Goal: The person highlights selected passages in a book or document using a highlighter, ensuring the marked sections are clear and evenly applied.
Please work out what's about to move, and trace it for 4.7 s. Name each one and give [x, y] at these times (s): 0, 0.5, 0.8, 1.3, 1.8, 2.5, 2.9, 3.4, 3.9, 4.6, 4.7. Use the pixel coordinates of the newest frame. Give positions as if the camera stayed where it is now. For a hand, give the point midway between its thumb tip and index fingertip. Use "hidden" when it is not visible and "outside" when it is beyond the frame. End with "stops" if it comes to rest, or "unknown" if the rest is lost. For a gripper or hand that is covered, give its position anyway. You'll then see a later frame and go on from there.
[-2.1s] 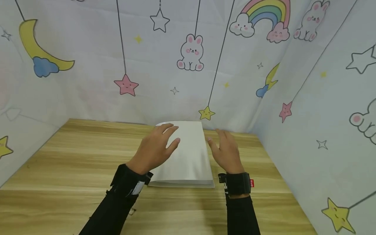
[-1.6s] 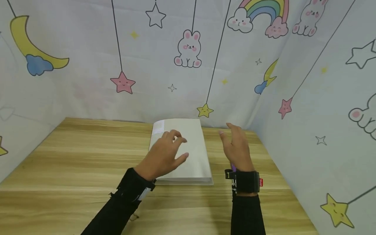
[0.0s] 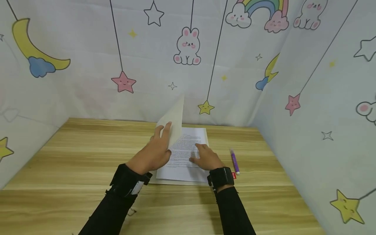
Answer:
cream clip folder: [174, 142] [160, 146] [152, 145] [144, 147] [145, 149] [145, 149] [146, 149] [146, 149] [145, 149] [144, 145] [144, 145]
left hand: [167, 135] [145, 121] [110, 126] [107, 146] [149, 149] [155, 153] [157, 152] [156, 152] [155, 152] [159, 148] [160, 148]
right hand: [190, 150] [187, 159] stops

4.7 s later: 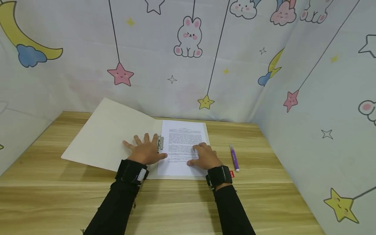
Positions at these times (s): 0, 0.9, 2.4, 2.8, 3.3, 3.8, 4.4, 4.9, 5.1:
purple highlighter: [234, 159] [235, 159] [198, 142] [203, 134] [210, 132] [212, 133] [215, 132] [217, 130] [235, 130]
clear highlighter cap: [231, 148] [232, 148] [183, 139] [183, 137] [191, 138] stops
left hand: [159, 144] [163, 133] [185, 139] [186, 142] [190, 144] [190, 146] [191, 145] [193, 143] unknown
right hand: [187, 154] [231, 150] [194, 143] [199, 132] [192, 134] [194, 135] [195, 134] [197, 133] unknown

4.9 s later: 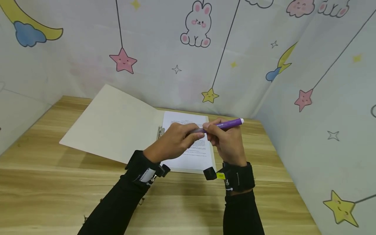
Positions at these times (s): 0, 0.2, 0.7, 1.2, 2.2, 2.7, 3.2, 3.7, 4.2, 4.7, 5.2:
purple highlighter: [224, 125] [243, 126] [291, 128] [285, 123] [273, 121] [270, 121] [254, 121] [232, 117] [200, 107] [187, 115] [186, 117]
clear highlighter cap: [199, 131] [196, 132] [190, 134] [221, 173] [195, 174] [182, 175] stops

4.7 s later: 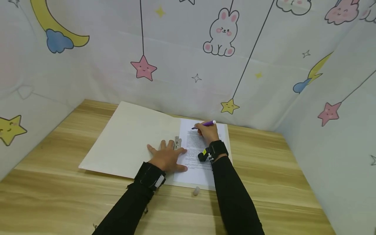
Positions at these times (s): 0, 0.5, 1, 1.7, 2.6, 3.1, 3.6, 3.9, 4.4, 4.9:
purple highlighter: [204, 125] [203, 126] [203, 127] [201, 127] [203, 128] [205, 127] [207, 128] [208, 128] [210, 128] [213, 128]
right hand: [194, 126] [192, 128] [192, 128] [191, 129] [193, 129] [195, 129] [197, 129] [198, 130] [200, 130] [203, 130]

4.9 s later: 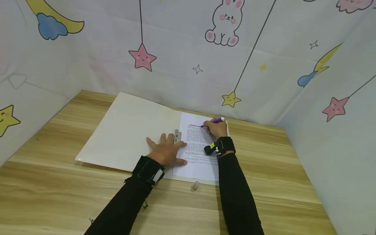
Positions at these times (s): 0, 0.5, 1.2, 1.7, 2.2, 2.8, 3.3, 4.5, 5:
purple highlighter: [213, 122] [215, 122] [218, 122] [221, 123] [223, 124] [225, 124] [228, 125] [232, 125] [234, 125]
right hand: [203, 124] [204, 124] [208, 125] [210, 125] [213, 126] [215, 126] [217, 126] [222, 127] [223, 126]

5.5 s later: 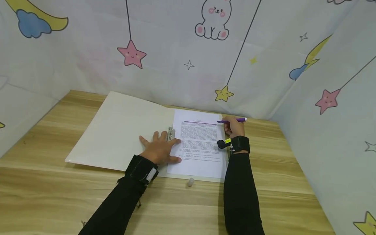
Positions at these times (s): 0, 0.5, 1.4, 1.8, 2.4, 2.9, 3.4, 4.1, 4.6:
purple highlighter: [233, 121] [200, 112] [193, 117] [192, 118] [192, 117] [193, 117] [195, 117] [197, 117] [199, 117]
right hand: [220, 119] [190, 113] [183, 119] [183, 119] [183, 119] [184, 119] [186, 119] [188, 120] [190, 119]

